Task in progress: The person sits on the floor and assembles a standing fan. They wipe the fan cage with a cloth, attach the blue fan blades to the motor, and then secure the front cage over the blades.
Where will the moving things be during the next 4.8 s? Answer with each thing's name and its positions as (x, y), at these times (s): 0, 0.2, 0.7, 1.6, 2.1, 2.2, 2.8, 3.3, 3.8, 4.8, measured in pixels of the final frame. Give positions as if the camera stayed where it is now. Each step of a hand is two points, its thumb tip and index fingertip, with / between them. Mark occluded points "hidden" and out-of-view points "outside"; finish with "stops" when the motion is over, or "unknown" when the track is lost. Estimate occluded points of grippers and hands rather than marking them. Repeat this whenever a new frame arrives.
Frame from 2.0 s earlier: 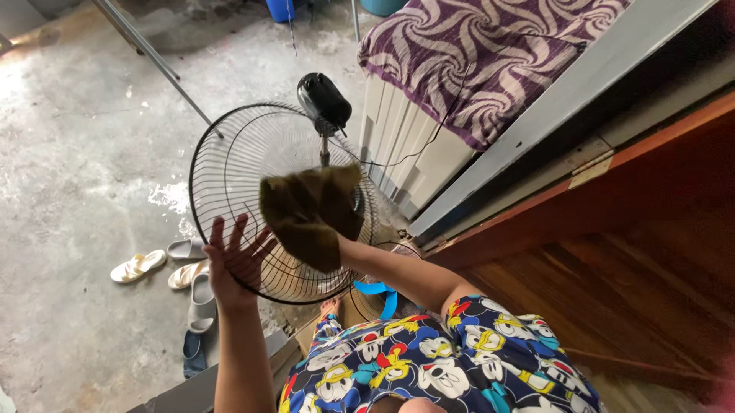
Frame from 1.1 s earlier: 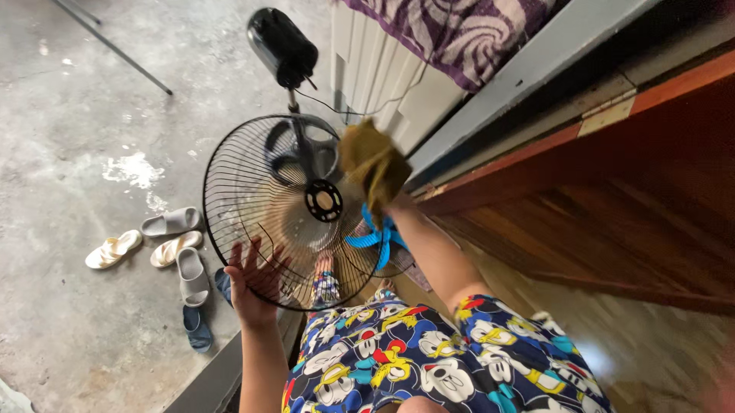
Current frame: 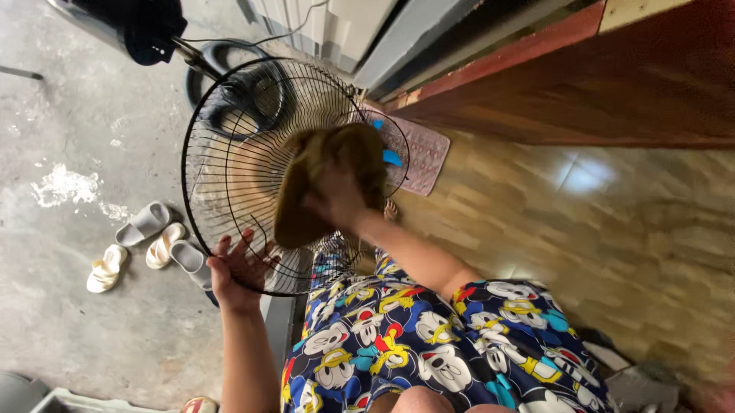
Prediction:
black wire fan cage: (281, 177) (277, 181) (272, 167) (120, 240) (20, 245) (52, 212) (121, 88) (122, 110) (112, 92) (178, 112)
olive brown cloth: (330, 178) (364, 138) (404, 109) (349, 130) (296, 132) (290, 138) (309, 130) (373, 34) (165, 93) outside
left hand: (209, 264)/(226, 239) (201, 278)/(220, 251) (153, 233)/(189, 215) (38, 271)/outside outside outside (130, 251)/(57, 222) (131, 287)/(59, 225) (135, 280)/(19, 215) (128, 291)/(28, 229)
right hand: (302, 201)/(308, 173) (363, 109)/(364, 101) (420, 84)/(409, 77) (346, 103)/(318, 95) (306, 99)/(273, 90) (294, 104)/(264, 98) (322, 103)/(298, 103) (373, 55)/(349, 26) (114, 104)/(75, 66) (28, 8)/outside

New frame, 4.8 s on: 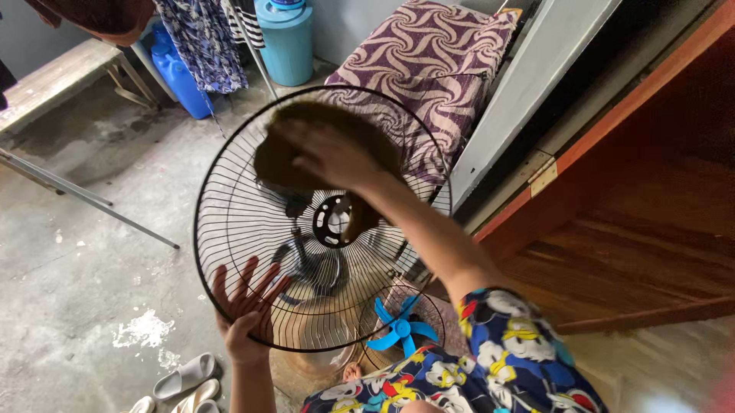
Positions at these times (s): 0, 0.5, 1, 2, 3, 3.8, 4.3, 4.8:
black wire fan cage: (324, 218) (317, 196) (302, 172) (341, 183) (317, 189) (317, 215) (307, 184) (336, 194)
olive brown cloth: (327, 155) (354, 133) (366, 121) (303, 183) (398, 209) (346, 175) (373, 146) (288, 194)
left hand: (255, 318)/(223, 265) (208, 291)/(193, 258) (187, 210)/(177, 177) (241, 199)/(231, 175) (224, 181)/(217, 172) (235, 192)/(227, 174) (201, 188)/(187, 171) (240, 197)/(226, 178)
right hand: (291, 166)/(276, 129) (316, 142)/(317, 99) (310, 134)/(303, 109) (302, 155)/(304, 141) (382, 206)/(379, 190) (342, 188)/(336, 185) (355, 146)/(354, 143) (275, 226)/(276, 213)

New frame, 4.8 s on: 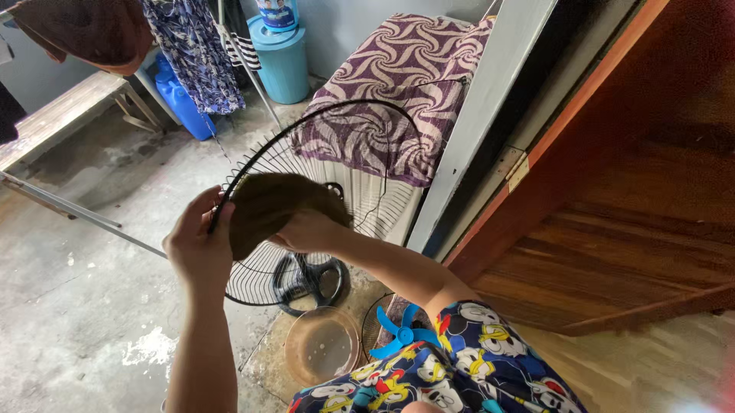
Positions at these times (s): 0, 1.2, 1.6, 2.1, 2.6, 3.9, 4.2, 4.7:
black wire fan cage: (319, 201) (294, 154) (293, 200) (289, 190) (293, 187) (225, 273) (252, 275) (233, 261)
olive brown cloth: (281, 206) (262, 222) (398, 166) (418, 201) (285, 259) (325, 215) (331, 197) (325, 155)
left hand: (229, 208)/(214, 191) (203, 229)/(181, 216) (179, 247)/(168, 236) (166, 258)/(171, 246) (276, 244)/(260, 226) (74, 290)/(127, 251) (108, 297)/(170, 266) (131, 335)/(144, 296)
right hand: (270, 237)/(271, 225) (258, 243)/(264, 242) (382, 163)/(381, 169) (463, 165)/(446, 170) (276, 231)/(266, 233) (307, 178)/(302, 191) (304, 154)/(301, 170) (340, 134)/(330, 140)

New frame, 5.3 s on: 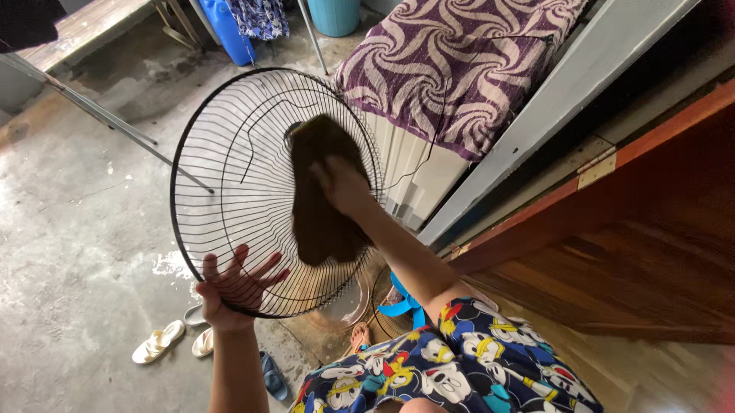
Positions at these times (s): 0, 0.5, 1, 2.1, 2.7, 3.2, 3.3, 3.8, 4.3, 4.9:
black wire fan cage: (278, 193) (284, 196) (285, 203) (295, 209) (294, 212) (301, 205) (302, 206) (309, 215) (295, 212) (283, 205)
olive brown cloth: (327, 193) (344, 194) (326, 257) (308, 269) (364, 198) (363, 189) (354, 178) (340, 227) (321, 229) (364, 214)
left hand: (199, 288)/(214, 257) (202, 291)/(216, 258) (194, 282)/(210, 250) (208, 282)/(238, 254) (209, 300)/(235, 271) (215, 306)/(241, 280) (217, 306)/(240, 282) (221, 310)/(245, 290) (217, 309)/(241, 283) (201, 292)/(220, 262)
right hand: (316, 180)/(306, 162) (329, 173)/(337, 168) (306, 295)/(293, 293) (280, 278)/(253, 276) (347, 151)/(372, 120) (349, 151)/(357, 131) (319, 171)/(318, 163) (336, 156)/(339, 137) (286, 202)/(277, 187) (372, 160)/(372, 138)

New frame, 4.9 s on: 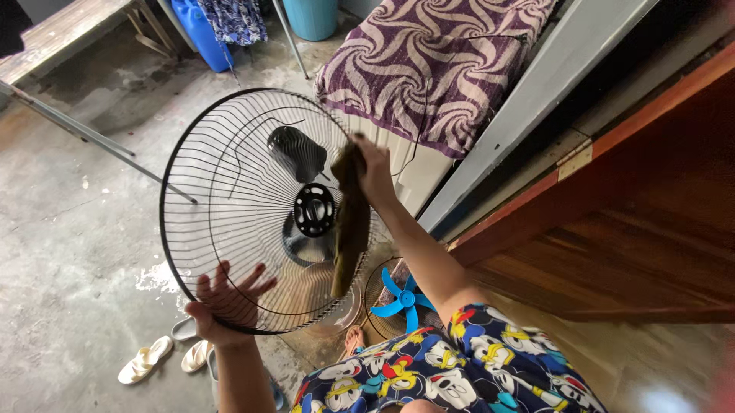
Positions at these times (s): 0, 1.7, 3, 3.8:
black wire fan cage: (268, 211) (235, 277) (319, 230) (292, 199)
left hand: (186, 307)/(205, 274) (234, 356)/(225, 324) (249, 285)/(244, 278) (278, 193)/(270, 180)

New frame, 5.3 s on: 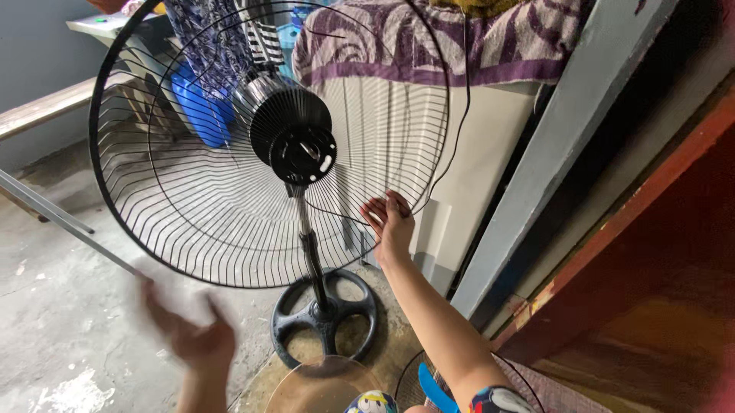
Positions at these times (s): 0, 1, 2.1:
black wire fan cage: (273, 140) (260, 131) (255, 128)
left hand: (200, 286)/(153, 278) (299, 172)/(267, 125) (297, 175)/(275, 126)
right hand: (392, 197)/(386, 193) (375, 195)/(370, 190) (374, 195)/(364, 198)

